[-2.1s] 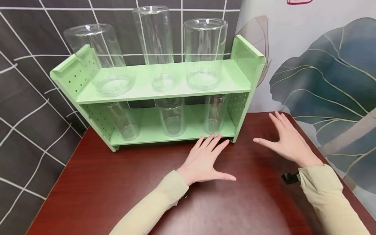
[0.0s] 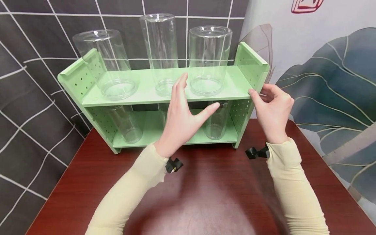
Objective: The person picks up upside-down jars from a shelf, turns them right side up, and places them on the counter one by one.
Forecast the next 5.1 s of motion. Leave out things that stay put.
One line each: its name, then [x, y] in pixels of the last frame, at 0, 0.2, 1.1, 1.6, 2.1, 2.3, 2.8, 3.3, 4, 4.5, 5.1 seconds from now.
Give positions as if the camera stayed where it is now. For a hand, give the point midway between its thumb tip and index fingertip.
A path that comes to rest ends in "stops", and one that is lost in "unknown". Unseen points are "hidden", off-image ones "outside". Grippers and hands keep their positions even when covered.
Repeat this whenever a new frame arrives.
wide clear plastic jar: [209, 60] [209, 60] [215, 58] [216, 54] [212, 61] [210, 66] [204, 89] [203, 121] [197, 144] [201, 157] [209, 157]
left hand: [204, 87] [207, 74] [213, 71] [214, 70] [210, 77] [208, 82] [203, 105] [200, 133] [188, 151] [194, 157] [166, 134]
right hand: [256, 86] [256, 86] [257, 85] [256, 86] [257, 87] [257, 86] [256, 86] [257, 87] [258, 92] [208, 156] [216, 157]

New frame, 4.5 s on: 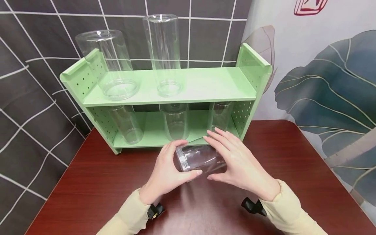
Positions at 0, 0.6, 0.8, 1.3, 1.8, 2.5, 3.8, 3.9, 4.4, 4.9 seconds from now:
wide clear plastic jar: [203, 159] [211, 158] [216, 155] [223, 153] [249, 144] [280, 131] [265, 123] stops
left hand: [196, 158] [168, 134] [133, 119] [79, 105] [82, 90] stops
right hand: [210, 157] [218, 159] [221, 157] [226, 157] [254, 147] [284, 135] [269, 126] [269, 126] [289, 109] [272, 95]

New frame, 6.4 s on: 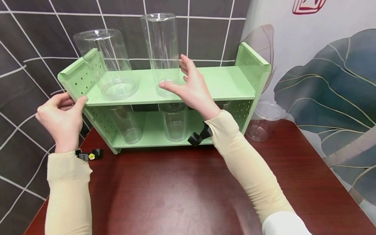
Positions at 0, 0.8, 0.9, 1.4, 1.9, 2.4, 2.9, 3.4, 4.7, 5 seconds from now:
tall narrow clear plastic jar: [163, 54] [161, 54] [161, 55] [167, 62] [182, 72] [188, 107] [203, 131] [199, 147] [196, 158] [195, 158]
left hand: [79, 92] [79, 93] [79, 93] [78, 93] [79, 93] [79, 93] [79, 93] [72, 94] [193, 162] [190, 161]
right hand: [173, 67] [167, 70] [168, 71] [173, 79] [186, 90] [194, 122] [212, 148] [210, 155] [207, 160] [207, 158]

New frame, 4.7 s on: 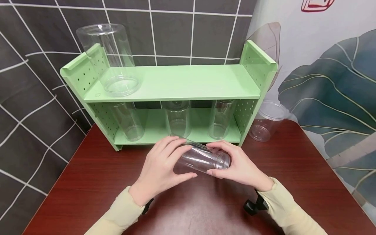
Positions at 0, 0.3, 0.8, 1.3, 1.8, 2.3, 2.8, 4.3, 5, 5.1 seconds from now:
tall narrow clear plastic jar: [199, 157] [197, 157] [194, 159] [192, 157] [178, 150] [157, 148] [129, 147] [91, 141] stops
left hand: [196, 161] [192, 160] [190, 161] [188, 160] [176, 158] [159, 154] [130, 152] [94, 147] [94, 144] [93, 144]
right hand: [210, 160] [209, 157] [201, 156] [213, 139] [252, 111] [268, 94] [264, 85] stops

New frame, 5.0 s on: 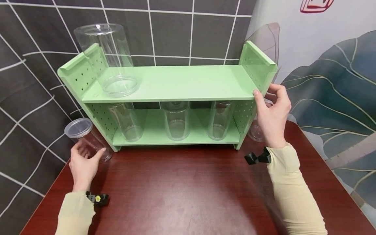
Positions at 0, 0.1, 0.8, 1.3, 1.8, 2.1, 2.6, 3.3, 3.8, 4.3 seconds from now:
wide clear plastic jar: [108, 59] [108, 59] [108, 59] [108, 59] [108, 59] [108, 59] [108, 59] [111, 59] [111, 58] [119, 67]
left hand: [92, 145] [91, 145] [77, 137] [85, 124] [102, 96] [105, 78] [114, 74] [119, 76] [119, 75] [127, 87]

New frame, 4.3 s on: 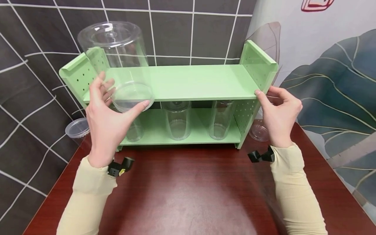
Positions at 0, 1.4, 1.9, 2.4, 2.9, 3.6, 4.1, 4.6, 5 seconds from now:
wide clear plastic jar: [120, 67] [181, 141] [193, 156] [198, 160] [203, 161] [204, 159] [208, 154] [215, 149] [225, 143]
left hand: [128, 87] [178, 153] [186, 164] [190, 165] [200, 162] [187, 148] [101, 108] [80, 89] [79, 86]
right hand: [265, 88] [265, 88] [266, 88] [236, 124] [211, 159] [211, 161] [215, 157] [220, 151] [229, 149]

